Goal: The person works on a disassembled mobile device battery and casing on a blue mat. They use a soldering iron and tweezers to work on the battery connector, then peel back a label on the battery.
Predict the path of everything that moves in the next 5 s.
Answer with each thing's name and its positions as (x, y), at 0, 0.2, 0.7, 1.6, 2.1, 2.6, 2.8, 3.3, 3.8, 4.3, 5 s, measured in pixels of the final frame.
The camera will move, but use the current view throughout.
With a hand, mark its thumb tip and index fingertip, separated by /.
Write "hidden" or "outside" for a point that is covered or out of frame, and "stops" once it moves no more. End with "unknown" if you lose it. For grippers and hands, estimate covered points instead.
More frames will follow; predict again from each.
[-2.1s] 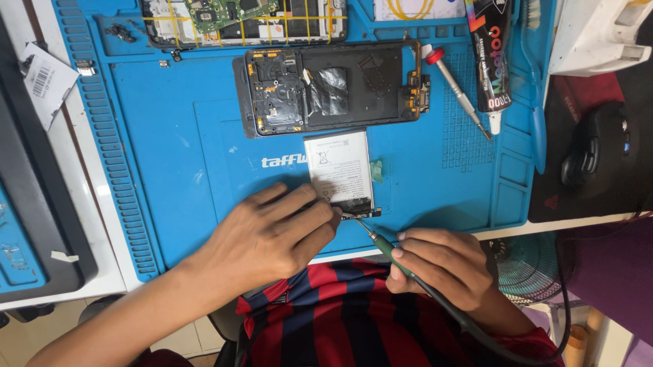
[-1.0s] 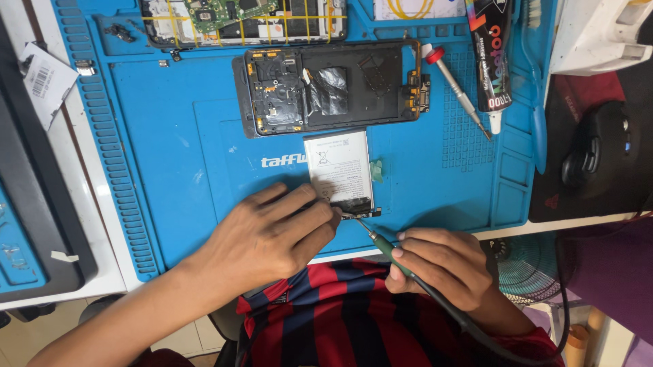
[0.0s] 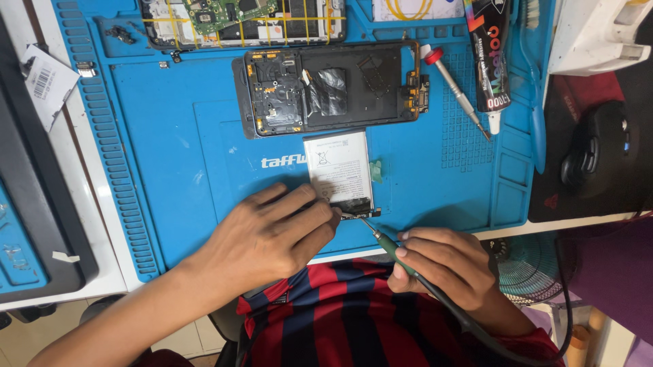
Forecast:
green-handled soldering iron: (409, 269) (407, 269) (409, 269) (409, 271) (409, 270) (405, 271) (408, 271) (408, 271) (407, 270) (398, 278) (395, 277)
metal tweezers: (343, 214) (343, 214) (342, 215) (342, 215) (342, 215) (342, 215) (342, 215) (342, 214) (342, 214) (335, 208) (327, 216)
left hand: (309, 241)/(327, 219) (309, 241)/(326, 220) (308, 243)/(325, 219) (308, 241)/(326, 220) (310, 242)/(325, 221) (309, 243)/(326, 219) (309, 242)/(326, 219) (308, 243)/(325, 219) (309, 242)/(324, 221) (306, 230)/(319, 212) (298, 230)/(309, 215)
right hand: (392, 258)/(402, 247) (392, 259)/(402, 248) (394, 258)/(403, 247) (393, 259)/(403, 248) (392, 258)/(403, 247) (389, 259)/(398, 249) (391, 258)/(400, 249) (392, 258)/(401, 249) (393, 257)/(402, 249) (380, 264)/(389, 253) (377, 260)/(385, 250)

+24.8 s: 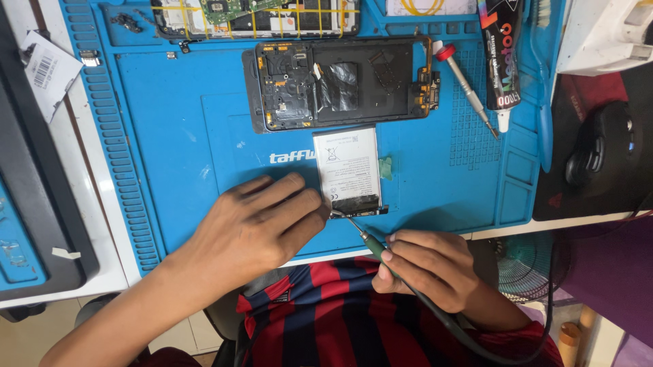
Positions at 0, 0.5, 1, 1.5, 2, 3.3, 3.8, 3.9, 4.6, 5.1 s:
green-handled soldering iron: (395, 273) (395, 272) (398, 272) (512, 243) (555, 250) outside outside outside outside hidden
metal tweezers: (334, 212) (332, 211) (333, 211) (326, 211) (332, 215) (312, 189) (315, 188) (317, 188) (314, 191) (310, 194)
left hand: (301, 235)/(315, 213) (301, 235)/(315, 213) (301, 233)/(315, 213) (300, 222)/(319, 210) (317, 220)/(328, 211) (295, 198)/(304, 186) (301, 197)/(308, 185) (301, 195)/(308, 184) (299, 198)/(305, 186) (298, 201)/(305, 189)
right hand: (379, 259)/(388, 250) (378, 259)/(387, 250) (381, 258)/(390, 247) (512, 247)/(489, 220) (587, 261)/(543, 234) outside outside outside outside outside

